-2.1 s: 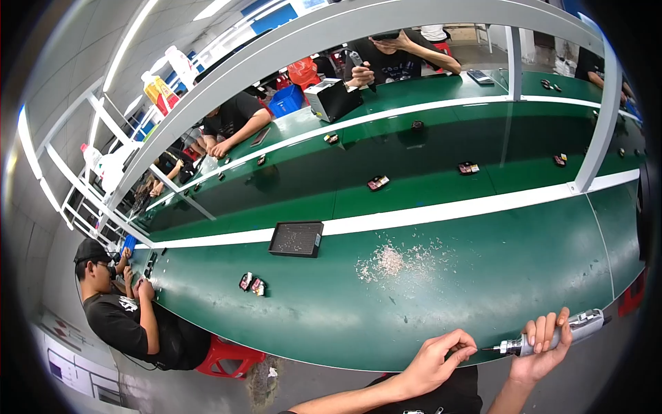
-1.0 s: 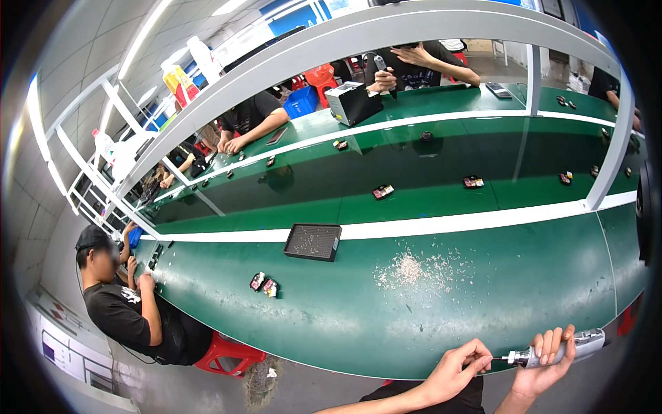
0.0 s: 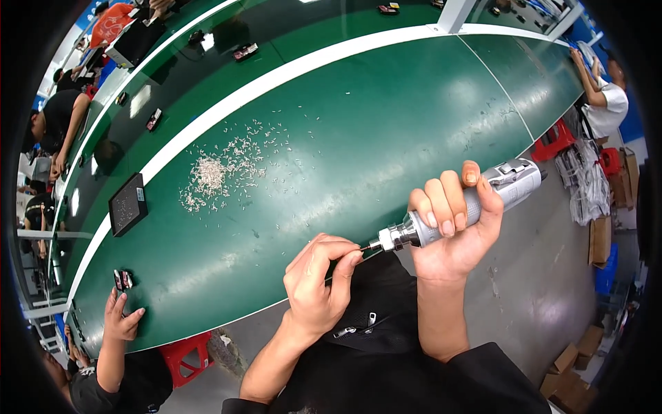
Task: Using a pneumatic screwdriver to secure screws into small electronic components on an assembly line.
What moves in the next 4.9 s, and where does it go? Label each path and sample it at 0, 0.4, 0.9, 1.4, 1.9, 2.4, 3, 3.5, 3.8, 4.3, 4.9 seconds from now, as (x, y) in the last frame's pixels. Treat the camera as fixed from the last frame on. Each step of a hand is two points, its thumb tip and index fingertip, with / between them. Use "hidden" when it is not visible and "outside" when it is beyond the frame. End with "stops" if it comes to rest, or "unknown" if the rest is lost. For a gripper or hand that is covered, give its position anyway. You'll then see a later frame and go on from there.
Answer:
silver-grey power screwdriver: (460, 205) (453, 200) (452, 194) (450, 193) (457, 194) (444, 234) (423, 245) (461, 234) (478, 199) (456, 187) (456, 181)
small black electronic component: (154, 120) (154, 120) (146, 132) (143, 142) (349, 203) (372, 229) (379, 233) (376, 240) (374, 243) stops
tiny silver screw: (361, 249) (356, 250) (375, 246) (372, 246) (376, 254) (366, 305) (340, 310) (374, 290) (386, 236) (373, 231) hidden
left hand: (358, 248)/(353, 248) (248, 234)/(227, 200) (152, 134)/(133, 129) (146, 144)/(137, 135) (325, 230)/(347, 190) (349, 244)/(364, 221) (356, 255)/(369, 231) (355, 265)/(369, 238) (351, 266)/(366, 239) (353, 264)/(368, 237) (358, 262)/(367, 238)
right hand: (486, 178)/(477, 184) (475, 171)/(468, 173) (468, 173)/(461, 178) (465, 176)/(458, 179) (465, 178)/(459, 184) (448, 220)/(438, 228) (408, 246)/(400, 249) (464, 232)/(451, 236) (496, 176)/(469, 181) (464, 162)/(441, 166) (403, 192)/(401, 196)

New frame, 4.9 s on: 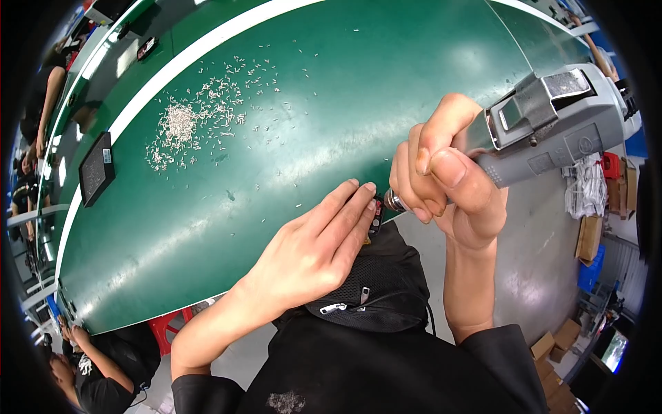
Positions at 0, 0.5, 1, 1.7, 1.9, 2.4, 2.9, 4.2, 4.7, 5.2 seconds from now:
silver-grey power screwdriver: (512, 150) (541, 190) (497, 164) (490, 162) (492, 160) (498, 163) (499, 165) (474, 212) (477, 213) (487, 222)
small black electronic component: (374, 217) (363, 219) (134, 235) (134, 233) (104, 248) (83, 255) stops
tiny silver screw: hidden hidden hidden hidden hidden hidden hidden (338, 266) (349, 268) (355, 257)
left hand: (352, 231)/(366, 204) (330, 242)/(354, 211) (134, 251)/(125, 237) (138, 250)/(130, 238) (107, 257)/(99, 250) (352, 180)/(369, 160) (357, 178)/(374, 154) (334, 266)/(334, 265) (345, 267)/(348, 264) (338, 258)/(345, 252)
right hand: (437, 151)/(429, 157) (558, 185)/(534, 174) (515, 138)/(508, 144) (506, 140)/(496, 141) (510, 139)/(502, 143) (511, 145)/(503, 148) (507, 148)/(502, 153) (541, 171)/(523, 183) (540, 172)/(523, 180) (542, 191)/(525, 200)

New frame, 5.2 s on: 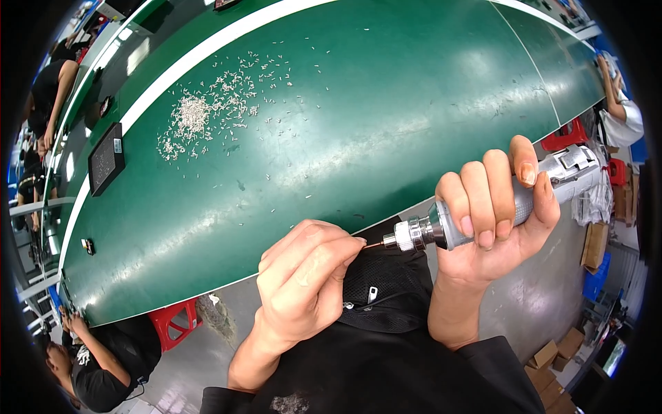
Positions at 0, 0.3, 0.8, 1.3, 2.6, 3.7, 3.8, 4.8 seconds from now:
silver-grey power screwdriver: (496, 207) (491, 205) (496, 182) (482, 164) (478, 199) (525, 169) (527, 162) (499, 131)
small black electronic component: (106, 107) (106, 107) (106, 107) (99, 122) (365, 168) (388, 199) stops
tiny silver screw: (365, 246) (362, 249) (387, 227) (390, 208) (376, 277) (410, 214) (414, 200) (387, 171)
left hand: (348, 249)/(356, 241) (348, 253)/(356, 241) (185, 207)/(195, 182) (105, 125)/(90, 125) (355, 182)/(370, 150) (357, 221)/(375, 185) stops
right hand: (548, 176)/(532, 183) (540, 175)/(522, 182) (530, 151)/(521, 156) (502, 136)/(496, 144) (483, 183)/(475, 191) (538, 156)/(521, 154) (543, 143)/(525, 138) (530, 106)/(496, 110)

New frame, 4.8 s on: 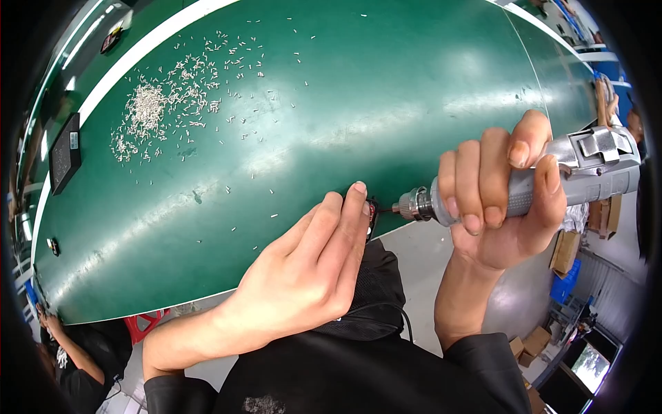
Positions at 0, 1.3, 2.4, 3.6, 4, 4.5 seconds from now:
silver-grey power screwdriver: (519, 186) (493, 207) (491, 234) (518, 195) (521, 193) (551, 176)
tiny silver screw: (373, 212) (364, 250) (361, 250) (382, 213) hidden hidden
left hand: (331, 245)/(352, 209) (340, 252)/(356, 211) (330, 244)/(355, 209) (339, 245)/(353, 211) (344, 238)/(351, 213) (341, 239)/(355, 206)
right hand: (561, 165)/(524, 162) (549, 175)/(526, 182) (553, 213)/(531, 215) (555, 177)/(528, 177) (541, 174)/(503, 178) (451, 185)/(456, 183)

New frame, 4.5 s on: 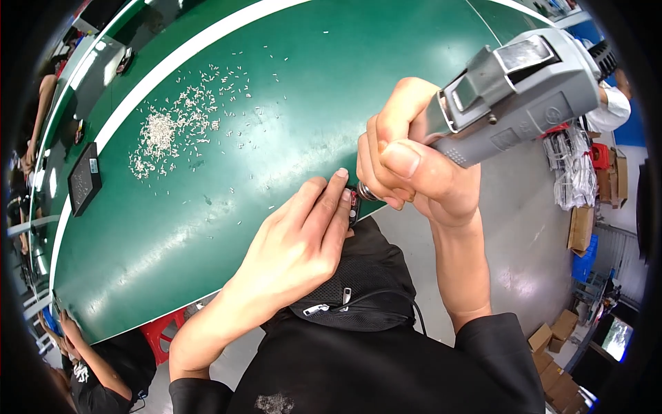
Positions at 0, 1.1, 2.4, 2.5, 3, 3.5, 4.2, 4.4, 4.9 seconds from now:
silver-grey power screwdriver: (481, 119) (449, 147) (441, 162) (434, 177) (426, 221) (424, 230) (452, 186) (454, 175) (456, 176)
small black electronic component: (352, 205) (80, 286) stops
small black electronic component: (80, 131) (80, 131) (80, 131) (80, 131) (80, 131) (80, 131) (80, 131) (80, 131) (63, 183)
tiny silver screw: hidden hidden hidden (277, 262) (285, 280) (294, 278) (352, 235) (368, 219) (365, 223)
left hand: (332, 227)/(339, 194) (131, 141)/(123, 125) (245, 244)/(251, 245) (266, 263)/(270, 257) (271, 274)/(287, 274) (282, 275)/(291, 278) (99, 226)/(119, 239) (51, 194)/(58, 198) (68, 182)/(61, 181)
right hand: (384, 147)/(394, 147) (460, 125)/(452, 133) (463, 130)/(451, 139) (458, 142)/(443, 149) (476, 171)/(454, 182) (484, 189)/(459, 202) (488, 155)/(478, 161) (484, 146)/(476, 149) (474, 151)/(465, 156)

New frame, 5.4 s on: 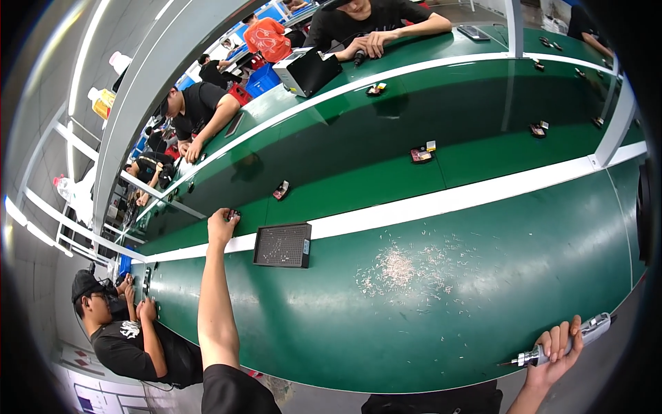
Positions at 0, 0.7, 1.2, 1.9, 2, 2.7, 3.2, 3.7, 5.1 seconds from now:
silver-grey power screwdriver: (565, 344) (562, 350) (540, 365) (562, 368) (579, 360) (583, 327) (584, 326) (577, 333) (573, 323)
small black electronic component: (234, 215) (505, 328) (512, 332) (516, 355) (515, 355) (516, 354) (518, 359) (495, 364) (215, 299)
tiny silver screw: (498, 365) (491, 376) (475, 394) (495, 390) (514, 375) (525, 348) hidden hidden hidden
left hand: (237, 219)/(229, 210) (484, 337)/(512, 312) (491, 337)/(507, 322) (486, 361)/(504, 346) (484, 364)/(503, 349) (482, 364)/(503, 346) (485, 368)/(503, 350) (478, 366)/(497, 348) (355, 282)/(357, 278)
right hand: (580, 326)/(574, 331) (576, 338)/(569, 342) (535, 362)/(531, 362) (567, 361)/(559, 363) (592, 353)/(584, 354) (587, 314)/(575, 317) (557, 333)/(553, 334) (572, 340)/(573, 333) (586, 306)/(582, 307)

